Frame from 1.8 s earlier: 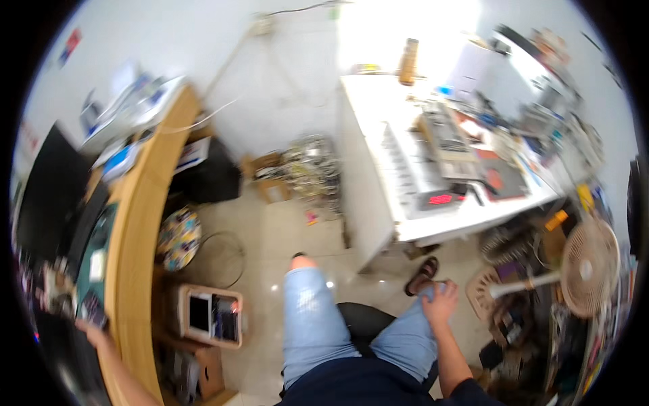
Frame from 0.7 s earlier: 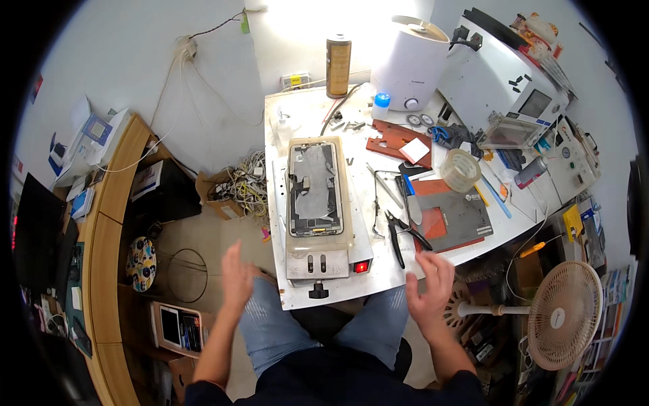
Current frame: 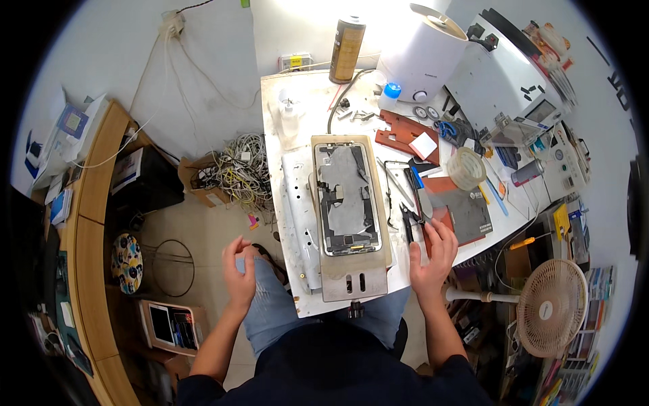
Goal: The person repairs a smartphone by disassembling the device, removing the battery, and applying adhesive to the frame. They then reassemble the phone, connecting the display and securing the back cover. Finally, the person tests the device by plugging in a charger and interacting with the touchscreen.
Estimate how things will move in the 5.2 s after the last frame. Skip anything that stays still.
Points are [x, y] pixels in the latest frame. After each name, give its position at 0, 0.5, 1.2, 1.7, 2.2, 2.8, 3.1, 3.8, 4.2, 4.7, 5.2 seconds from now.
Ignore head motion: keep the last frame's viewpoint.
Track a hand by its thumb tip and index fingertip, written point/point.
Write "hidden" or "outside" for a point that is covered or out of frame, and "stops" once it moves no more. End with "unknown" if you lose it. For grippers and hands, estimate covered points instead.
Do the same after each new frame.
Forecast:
phone display assembly with gray backing: [347, 198] [347, 198] [347, 198] [347, 198] [347, 198] [347, 198] [347, 198] [341, 196] [347, 186] [456, 189] [437, 341]
left hand: [251, 256]/[243, 240] [324, 249]/[344, 228] [325, 256]/[358, 223] [320, 259]/[355, 222] [316, 249]/[350, 222] [295, 188]/[305, 167] [300, 146]/[317, 136] [302, 136]/[327, 121] [298, 136]/[329, 120] [297, 137]/[322, 137] [404, 375]/[429, 314]
right hand: [411, 245]/[428, 225] [412, 241]/[426, 223] [369, 273]/[384, 247] [370, 269]/[385, 229] [374, 276]/[395, 230] [392, 175]/[385, 166] [359, 136]/[362, 139] [343, 146]/[385, 151] [364, 130]/[371, 139] [487, 137]/[467, 137] [485, 261]/[451, 258]

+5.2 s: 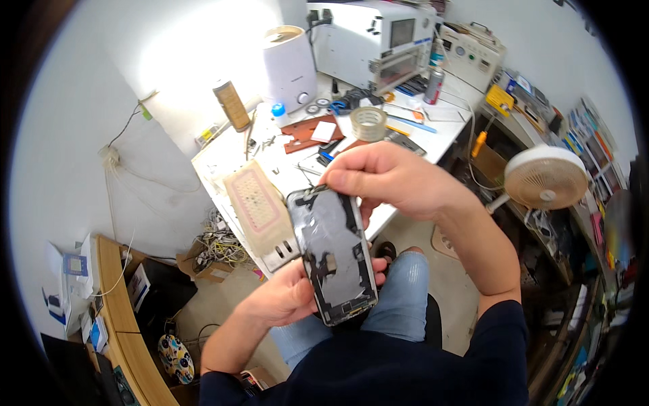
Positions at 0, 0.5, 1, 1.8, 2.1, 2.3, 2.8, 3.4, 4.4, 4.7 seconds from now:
phone display assembly with gray backing: [333, 254] [418, 340] [425, 343] outside hidden hidden hidden hidden hidden outside
left hand: [301, 285]/[360, 246] [418, 373]/[429, 305] [448, 386]/[463, 337] outside outside outside outside unknown
right hand: [328, 178]/[321, 193] [441, 293]/[430, 292] [426, 352]/[422, 346] outside unknown

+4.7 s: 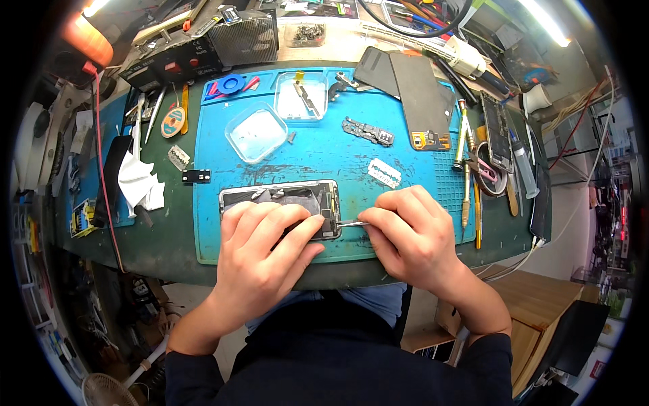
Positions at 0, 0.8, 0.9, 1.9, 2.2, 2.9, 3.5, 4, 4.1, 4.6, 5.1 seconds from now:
metal tweezers: [359, 223] [352, 232] [352, 233] [358, 234] [358, 235] [364, 232] [364, 233] [364, 233] [364, 233] [365, 235] [364, 241]
left hand: [309, 249]/[316, 220] [313, 251]/[319, 223] [312, 251]/[319, 224] [314, 253]/[321, 225] [313, 253]/[321, 224] [321, 250]/[327, 209] [316, 252]/[321, 202] [317, 253]/[323, 200] [317, 252]/[326, 203] [315, 250]/[328, 226] [308, 259]/[331, 241]
right hand: [374, 225]/[373, 216] [373, 232]/[364, 223] [373, 233]/[365, 223] [372, 234]/[366, 224] [372, 235]/[366, 225] [377, 232]/[373, 224] [374, 230]/[371, 223] [374, 231]/[371, 223] [374, 230]/[371, 223] [374, 233]/[371, 224] [376, 240]/[369, 228]

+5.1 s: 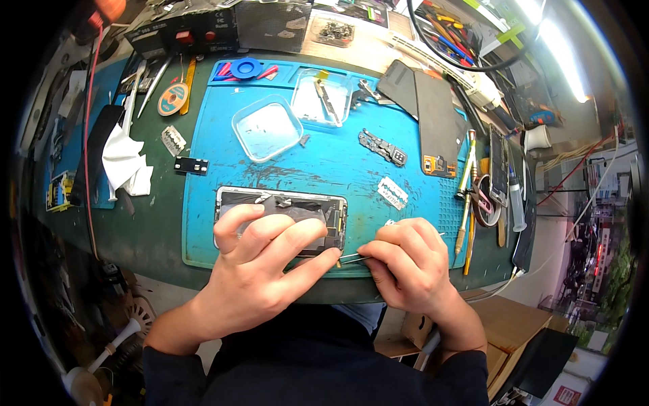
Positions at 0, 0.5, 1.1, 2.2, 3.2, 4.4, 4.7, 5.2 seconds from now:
phone display assembly with gray backing: [281, 220] [277, 223] [278, 222] [291, 209] stops
metal tweezers: [359, 257] [356, 258] [352, 261] [424, 213] [427, 206] [426, 207] [429, 203] [439, 223]
left hand: [302, 271]/[329, 255] [286, 270]/[325, 269] [290, 278]/[324, 272] [257, 218]/[242, 148] [212, 122]/[225, 86] [58, 216]/[46, 213] [69, 234]/[62, 226] [55, 151]/[53, 142]
right hand: [372, 258]/[369, 247] [372, 261]/[368, 248] [375, 270]/[365, 252] [419, 223]/[433, 204] [426, 219]/[434, 204] [405, 243]/[414, 227] [414, 230]/[425, 220] [443, 237]/[445, 225]

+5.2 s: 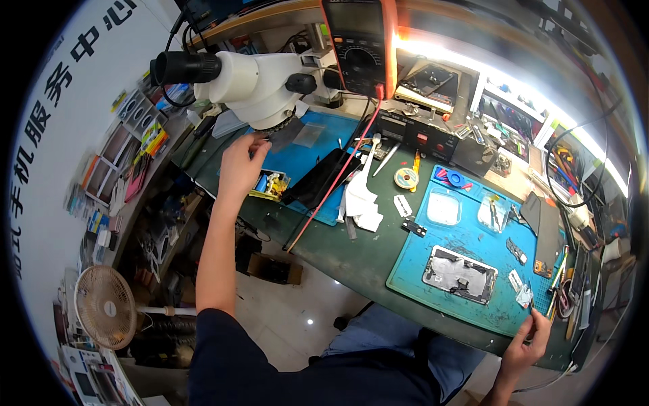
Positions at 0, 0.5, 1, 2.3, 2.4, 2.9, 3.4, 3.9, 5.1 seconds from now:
black phone screen: [319, 178] [319, 178] [303, 150] [323, 159] stops
small yellow and blue box: [269, 185] [269, 185] [269, 185] [268, 183] [253, 181] [213, 152] hidden hidden hidden
left hand: [267, 148]/[263, 139] [320, 210]/[311, 156] [307, 173]/[302, 144] [258, 200]/[263, 169] [248, 200]/[243, 170] [213, 157]/[205, 160] [192, 163]/[193, 149] [344, 221]/[341, 208] [350, 218]/[362, 200]
right hand: [532, 320]/[535, 311] [528, 319]/[530, 312] [523, 318]/[526, 312] [527, 315]/[529, 307] [526, 316]/[528, 308] [521, 316]/[524, 308] [509, 318]/[514, 317] [530, 334]/[537, 329] [565, 330]/[564, 331]

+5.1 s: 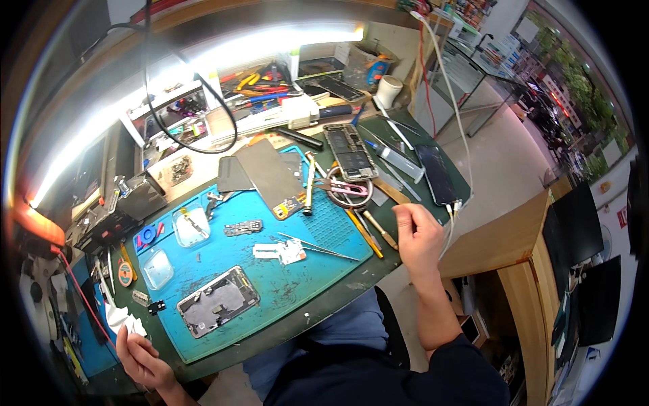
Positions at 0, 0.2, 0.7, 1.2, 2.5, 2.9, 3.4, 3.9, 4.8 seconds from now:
opened phone body with exposed internals: [350, 151] [350, 151] [347, 147] [362, 139] [362, 145] stops
pink-handled thread snips: [344, 188] [344, 188] [344, 188] [344, 188] [344, 188] [344, 187] [345, 186] [339, 230] [339, 230]
left hand: [129, 343]/[122, 323] [129, 344]/[120, 326] [130, 343]/[120, 325] [132, 342]/[120, 323] [134, 336]/[124, 315] [135, 337]/[125, 316] [136, 334]/[129, 313] [139, 332]/[134, 311] [162, 324]/[145, 314]
right hand: [398, 207]/[400, 208] [406, 207]/[402, 195] [337, 171]/[373, 136] [357, 156]/[385, 134] [370, 155]/[382, 134] [361, 203]/[364, 185] [340, 189]/[344, 179] [347, 206]/[350, 196] [384, 223]/[386, 206]

